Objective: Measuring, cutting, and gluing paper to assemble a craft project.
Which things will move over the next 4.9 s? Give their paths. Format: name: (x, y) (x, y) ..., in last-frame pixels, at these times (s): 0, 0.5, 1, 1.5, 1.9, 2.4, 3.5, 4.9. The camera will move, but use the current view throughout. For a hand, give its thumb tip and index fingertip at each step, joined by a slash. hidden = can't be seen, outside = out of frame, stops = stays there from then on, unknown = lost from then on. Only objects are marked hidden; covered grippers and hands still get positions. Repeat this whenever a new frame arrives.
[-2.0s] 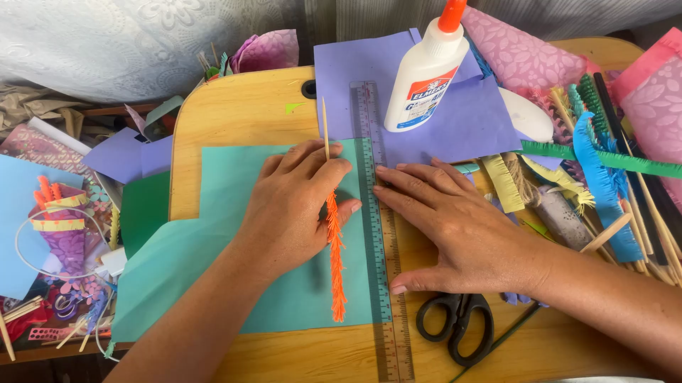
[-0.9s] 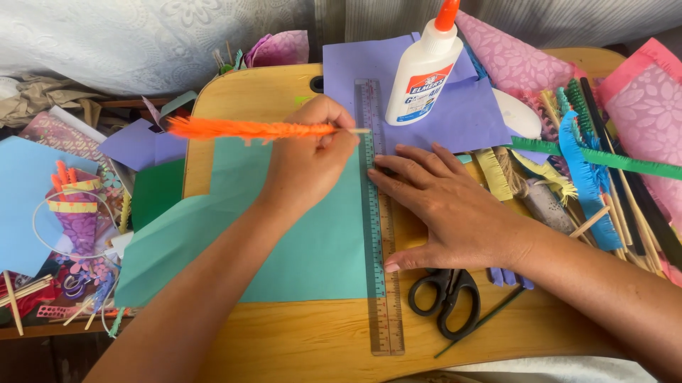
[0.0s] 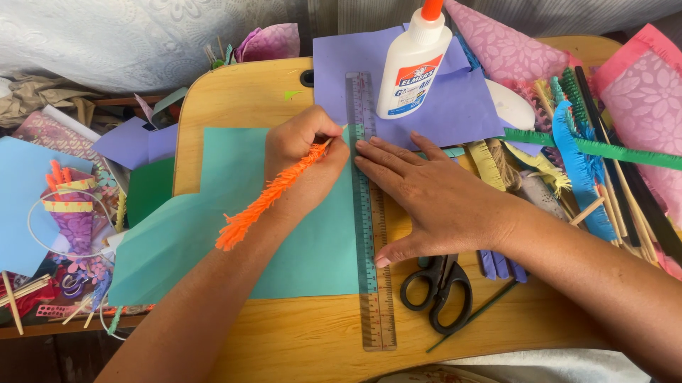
wooden skewer with orange paper fringe: (279, 185) (303, 191) (324, 201) (325, 223) (318, 283) (329, 334) (298, 195) (312, 48)
left hand: (329, 141)/(334, 142) (334, 145)/(336, 147) (337, 149)/(341, 146) (341, 161)/(338, 166) (337, 201)/(338, 202) (346, 279)/(330, 292) (354, 283)/(358, 290) (344, 93)/(332, 95)

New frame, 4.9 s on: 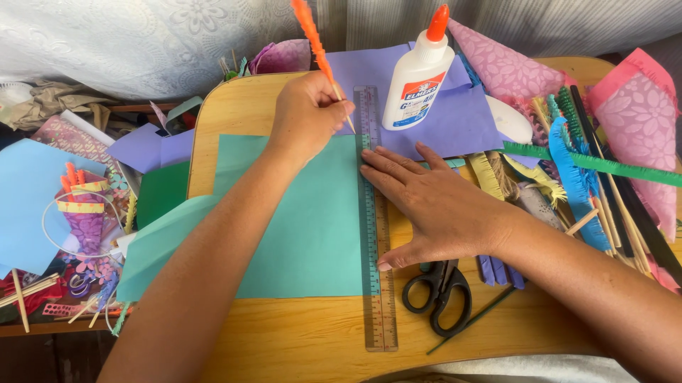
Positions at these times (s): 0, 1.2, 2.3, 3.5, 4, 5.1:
wooden skewer with orange paper fringe: (323, 64) (325, 78) hidden (368, 88) stops
clear plastic ruler: (374, 216) (383, 219) (508, 312) stops
teal paper sheet: (282, 221) (282, 221) (360, 179) (516, 99) (443, 180) (507, 96)
black-handled scissors: (439, 288) (439, 288) (439, 288) (431, 329) (579, 284) (465, 330)
left hand: (351, 106)/(340, 107) (328, 168)/(311, 131) (369, 73)/(357, 2) (413, 374)/(413, 366) (574, 332)/(553, 349) (467, 365)/(458, 353)
right hand: (377, 272)/(360, 166) (387, 274)/(368, 172) (441, 208)/(435, 173) (584, 188)/(605, 154) (564, 234)/(534, 215) (596, 238)/(627, 160)

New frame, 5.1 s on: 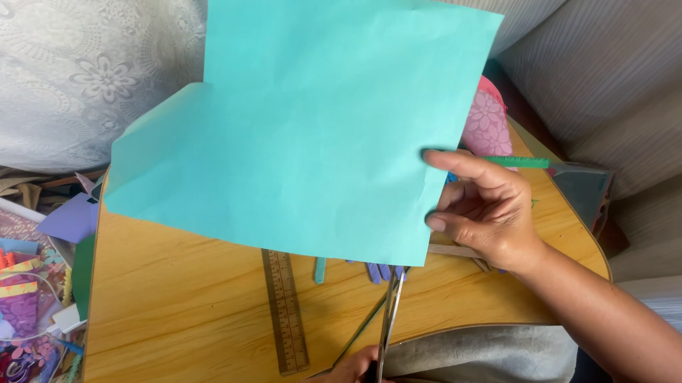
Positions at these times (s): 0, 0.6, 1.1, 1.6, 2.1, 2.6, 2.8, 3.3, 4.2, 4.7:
teal paper sheet: (314, 128) (320, 144) (318, 146) (314, 145) (314, 146) (313, 154) (324, 171) (349, 193) (347, 198) (343, 202)
black-handled scissors: (388, 330) (392, 312) (393, 314) (393, 314) (394, 314) (394, 318) (395, 320) (396, 329) stops
left hand: (388, 363)/(386, 354) (402, 362)/(376, 291) (406, 363)/(375, 293) (406, 370)/(382, 297) (404, 367)/(390, 303) (402, 368)/(389, 313) (395, 382)/(387, 314) (397, 380)/(384, 314) (407, 367)/(396, 316) (393, 330)/(372, 317)
right hand: (429, 226)/(432, 159) (417, 238)/(419, 166) (420, 241)/(419, 168) (420, 244)/(422, 171) (419, 246)/(421, 172) (421, 252)/(425, 180) (420, 259)/(399, 179) (424, 259)/(399, 186) (419, 266)/(394, 195) (420, 251)/(402, 177)

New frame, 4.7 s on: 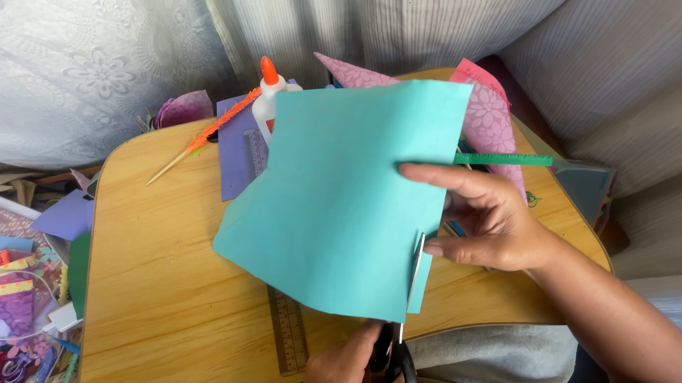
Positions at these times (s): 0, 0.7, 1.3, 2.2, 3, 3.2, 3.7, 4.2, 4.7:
teal paper sheet: (346, 200) (345, 143) (355, 135) (357, 139) (355, 145) (344, 155) (319, 161) stops
black-handled scissors: (399, 332) (390, 275) (393, 255) (396, 248) (396, 253) (393, 236) stops
left hand: (396, 329)/(374, 317) (382, 286)/(363, 228) (383, 262)/(366, 248) (388, 265)/(394, 254) (387, 262)/(385, 244) (389, 256)/(398, 221) (385, 255)/(392, 229) (384, 258)/(392, 241) (387, 260)/(393, 252)
right hand: (425, 251)/(407, 174) (419, 194)/(399, 105) (425, 187)/(415, 104) (418, 192)/(411, 113) (425, 182)/(419, 105) (417, 195)/(408, 121) (410, 198)/(402, 117) stops

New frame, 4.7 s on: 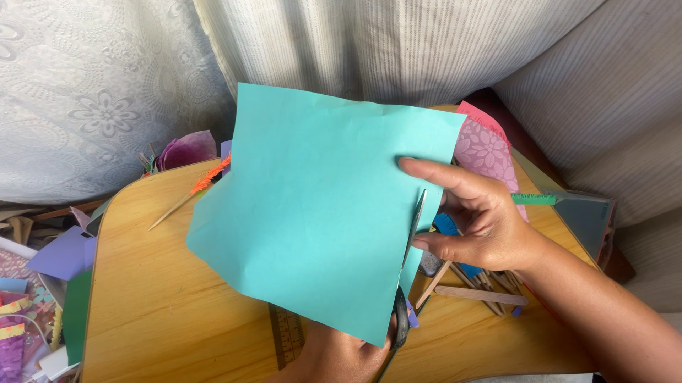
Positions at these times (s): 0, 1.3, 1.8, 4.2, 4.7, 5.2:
teal paper sheet: (324, 209) (331, 213) (330, 215) (317, 249) (317, 250) (322, 253)
black-handled scissors: (401, 283) (394, 285) (394, 285) hidden hidden (403, 303)
right hand: (414, 246)/(408, 166) (421, 234)/(405, 173) (421, 235)/(407, 173) (435, 234)/(415, 199) (434, 235)/(412, 201) (433, 237)/(410, 203)

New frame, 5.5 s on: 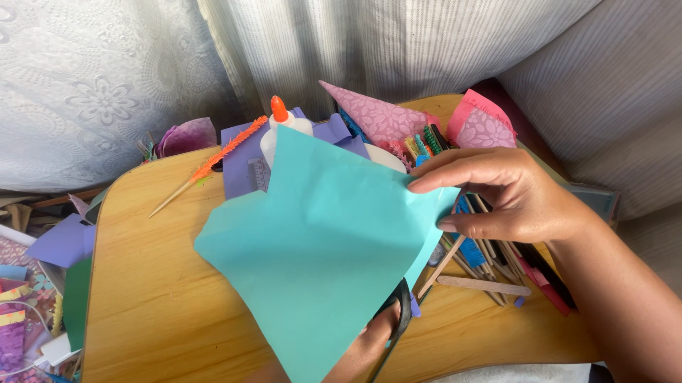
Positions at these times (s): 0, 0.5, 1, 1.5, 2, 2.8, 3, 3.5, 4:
teal paper sheet: (326, 245) (242, 248) (181, 286) (205, 295) (171, 322) stops
black-handled scissors: (403, 296) (359, 298) (276, 302) (104, 310) (147, 292) (172, 307) stops
narrow teal paper strip: (429, 247) (370, 283) (328, 304) (330, 294) (330, 287) (349, 298) (349, 303) (434, 231) (433, 264)
Elmer's glue bottle: (285, 124) (285, 124) (285, 124) (285, 124) (285, 124) (285, 124) (285, 124) (285, 124) (293, 145)
left hand: (225, 351)/(218, 326) (164, 296)/(153, 273) (92, 290)/(73, 253) (163, 298)/(145, 275) (181, 299)/(173, 268) (249, 323)/(264, 292) (334, 381)/(341, 359) (300, 194)/(262, 181) (311, 170)/(300, 153)
right hand: (439, 228)/(415, 188) (396, 240)/(359, 194) (302, 236)/(273, 226) (305, 231)/(268, 219) (320, 231)/(290, 214) (348, 228)/(335, 229) (350, 235)/(336, 229) (451, 178)/(455, 164) (415, 204)/(429, 195)

